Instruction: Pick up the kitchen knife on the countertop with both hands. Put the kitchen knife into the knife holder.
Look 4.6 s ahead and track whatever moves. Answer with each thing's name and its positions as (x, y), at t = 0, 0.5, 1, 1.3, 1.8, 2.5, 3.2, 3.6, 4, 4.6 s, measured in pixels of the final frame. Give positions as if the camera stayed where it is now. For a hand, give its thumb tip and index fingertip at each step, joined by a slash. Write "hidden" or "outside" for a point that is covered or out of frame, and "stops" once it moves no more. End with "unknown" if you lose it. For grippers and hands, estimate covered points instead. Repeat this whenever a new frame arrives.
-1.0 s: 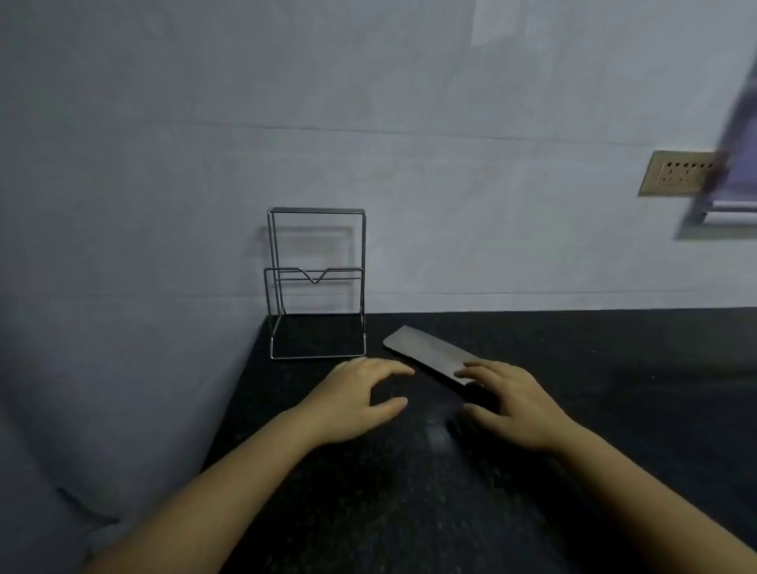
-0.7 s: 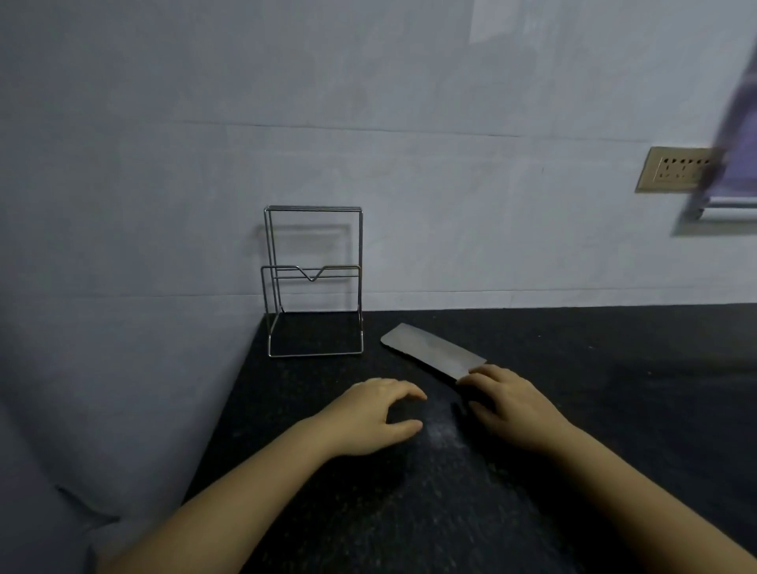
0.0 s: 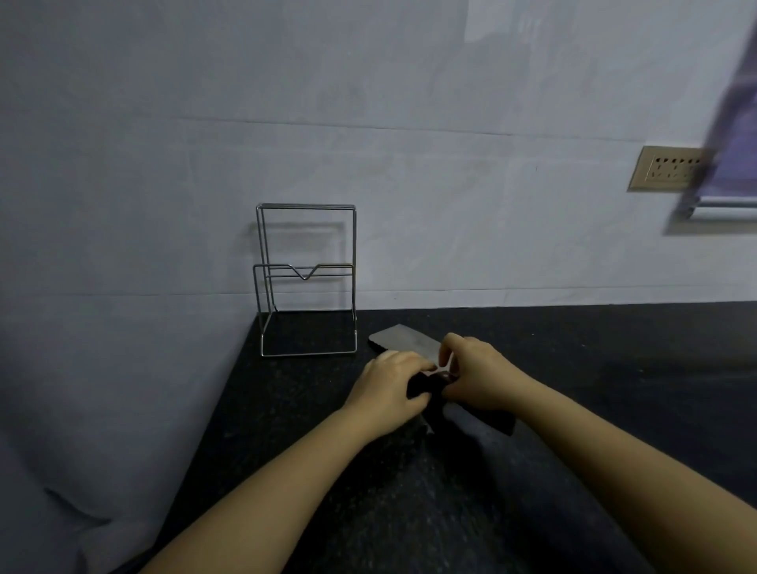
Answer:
cleaver with brown wooden handle: (426, 354) (411, 351) (392, 338) (383, 317) (366, 274) (343, 185) (327, 119) (311, 118) (311, 133) (313, 176)
left hand: (430, 391)/(433, 363) (425, 385)/(426, 361) (394, 340)/(399, 316) (384, 309)/(386, 289) (347, 295)/(344, 276) (308, 218)/(308, 203) (300, 153)/(293, 149) (293, 153)/(285, 153) (298, 166)/(289, 166) (293, 194)/(291, 189)
right hand: (439, 387)/(438, 363) (421, 363)/(421, 356) (417, 339)/(399, 316) (386, 293)/(384, 278) (356, 212)/(358, 197) (330, 78)/(338, 68) (290, 9)/outside (262, 24)/outside (263, 50)/(263, 21) (273, 109)/(277, 91)

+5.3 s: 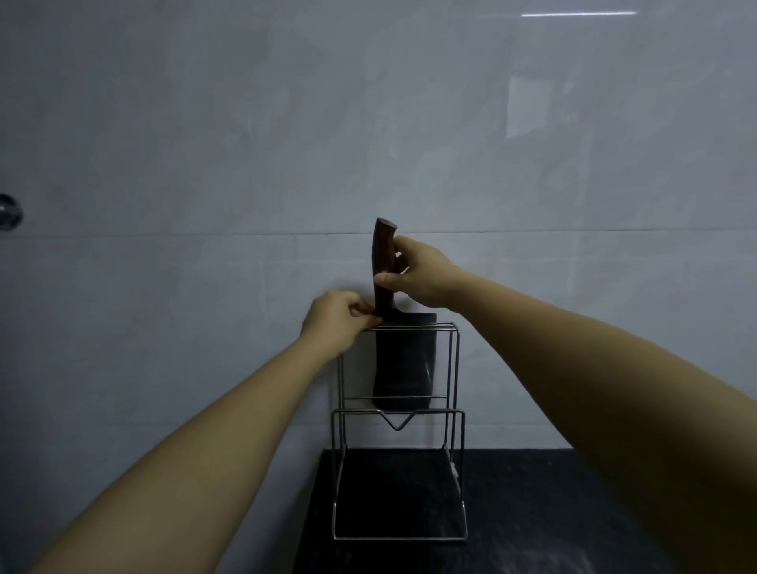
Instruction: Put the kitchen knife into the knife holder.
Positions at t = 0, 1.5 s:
cleaver with brown wooden handle: (402, 337) (393, 357)
right hand: (375, 275)/(380, 258) (383, 294)/(401, 273)

